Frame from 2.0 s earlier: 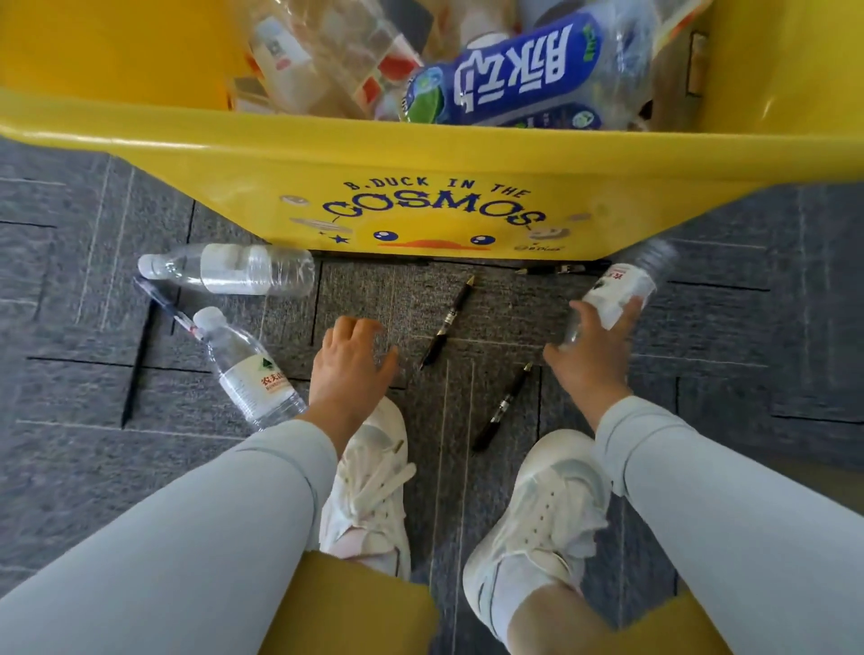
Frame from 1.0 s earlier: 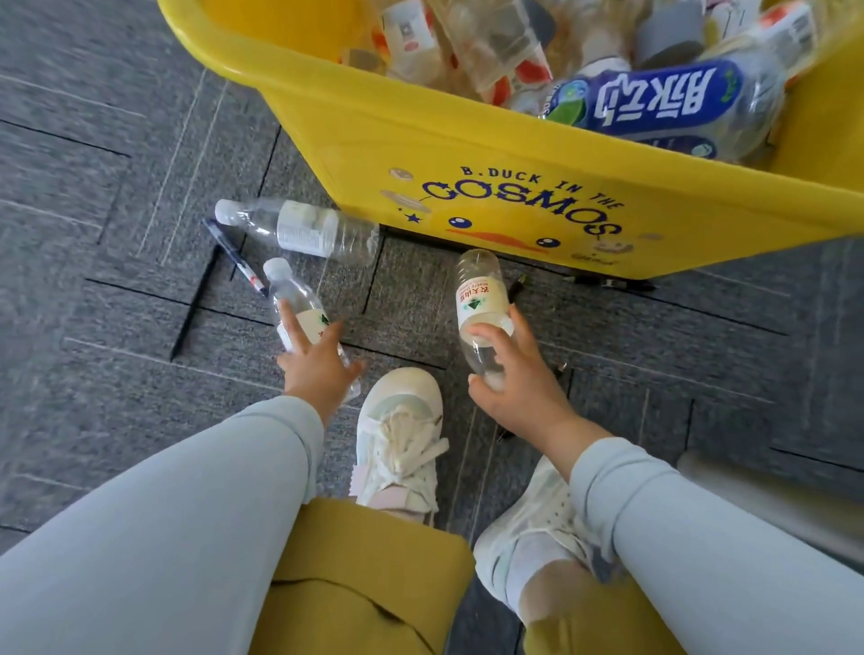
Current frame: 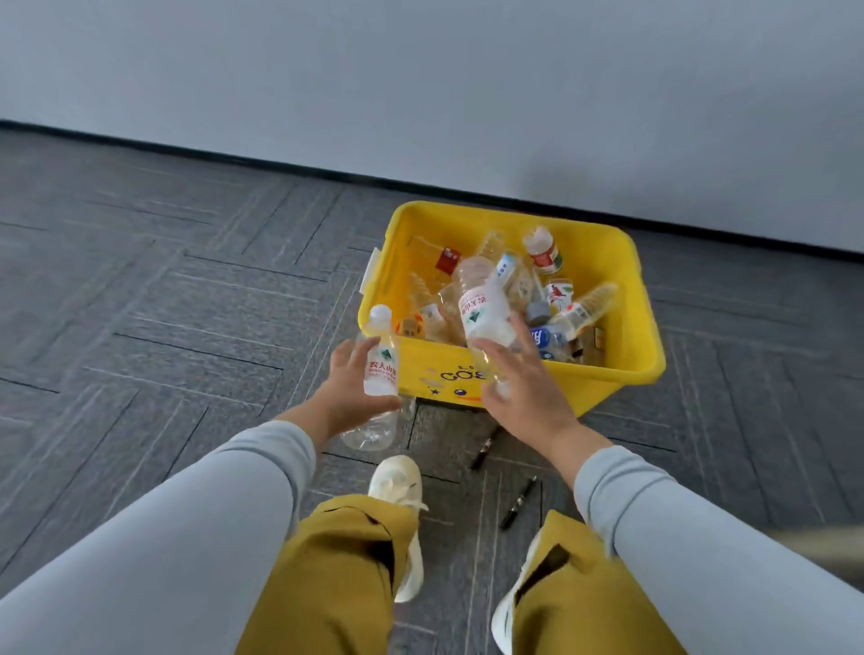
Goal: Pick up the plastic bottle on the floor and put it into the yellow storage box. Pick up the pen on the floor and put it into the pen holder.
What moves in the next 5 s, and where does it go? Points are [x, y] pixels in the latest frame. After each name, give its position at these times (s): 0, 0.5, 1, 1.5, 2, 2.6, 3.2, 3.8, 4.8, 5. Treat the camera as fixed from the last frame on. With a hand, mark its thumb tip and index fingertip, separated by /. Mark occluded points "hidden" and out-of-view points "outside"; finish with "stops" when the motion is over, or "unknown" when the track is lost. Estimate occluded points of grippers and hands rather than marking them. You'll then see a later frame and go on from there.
clear bottle with red and white label: [485, 315] [534, 285] [534, 285] [534, 285] [534, 285] [534, 285] [534, 285] [534, 285] hidden hidden
clear bottle with white cap and green logo: [379, 374] [420, 316] [416, 301] stops
clear bottle with white label: [377, 398] [377, 398] [377, 398] [377, 398] [377, 420] [418, 413] [492, 274] [474, 320] stops
left hand: [398, 403]/[380, 339] [431, 327]/[402, 290] [366, 354]/[355, 345] [376, 415]/[369, 388] [378, 427]/[386, 396] [419, 423]/[408, 383] [501, 289]/[471, 221] [353, 435]/[341, 428] [308, 445]/[305, 442] [304, 449]/[306, 438]
right hand: [482, 385]/[469, 340] [489, 349]/[504, 315] [429, 374]/[428, 358] [443, 429]/[447, 406] [447, 440]/[453, 419] [469, 417]/[477, 388] [547, 383]/[558, 349] [476, 426]/[482, 404] [401, 456]/[401, 443] [400, 451]/[401, 438]

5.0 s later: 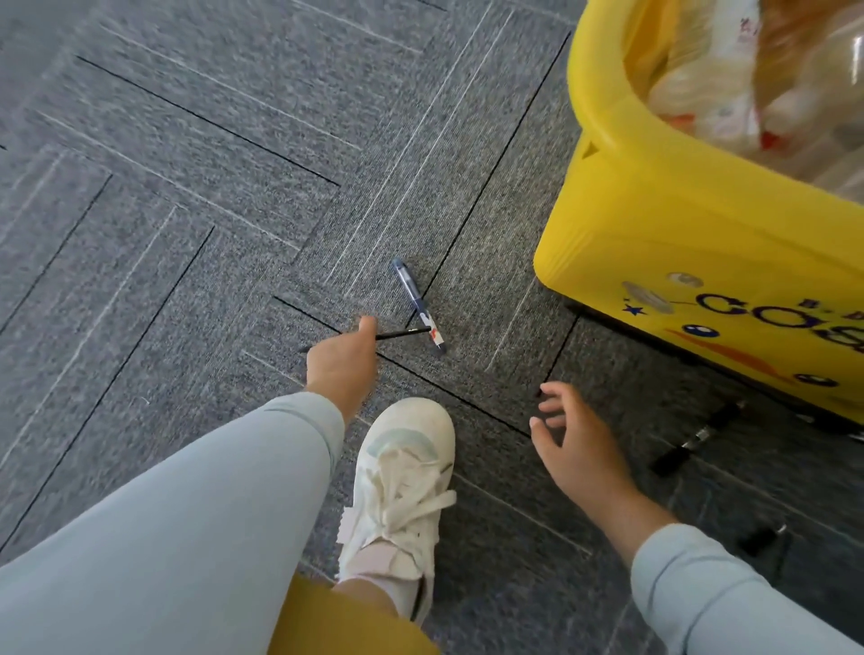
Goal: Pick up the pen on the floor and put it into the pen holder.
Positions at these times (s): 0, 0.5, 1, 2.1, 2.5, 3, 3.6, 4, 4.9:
blue and clear pen: [420, 307] [428, 307] [466, 293] [632, 394] [616, 388] [623, 387] [675, 364] [651, 394] hidden
thin black pencil: [378, 338] [388, 278] hidden hidden [593, 371] [590, 382] hidden hidden outside
black click pen: [763, 539] [763, 539] [763, 539] [781, 485] [730, 421] [805, 428] [822, 450] [772, 457] outside
black click pen: [698, 438] [698, 438] [698, 438] [698, 438] [709, 455] [798, 433] [827, 449] [775, 458] outside
black pen with silver band: outside outside outside outside outside outside [819, 443] hidden hidden
slim black pencil: hidden hidden [619, 330] [619, 330] [619, 330] [619, 330] [611, 327] [576, 380] outside
left hand: [355, 348]/[362, 327] [444, 306]/[401, 291] [452, 317]/[447, 323] [596, 393]/[575, 413] [571, 396]/[567, 407] [574, 402]/[576, 413] [619, 354]/[638, 322] [614, 399]/[594, 389] outside
right hand: [531, 415]/[536, 386] [574, 434]/[578, 405] [630, 466]/[634, 435] [750, 499]/[750, 499] [698, 430]/[717, 444] [829, 474]/[828, 429] [852, 487]/[846, 460] [785, 487]/[788, 460] outside

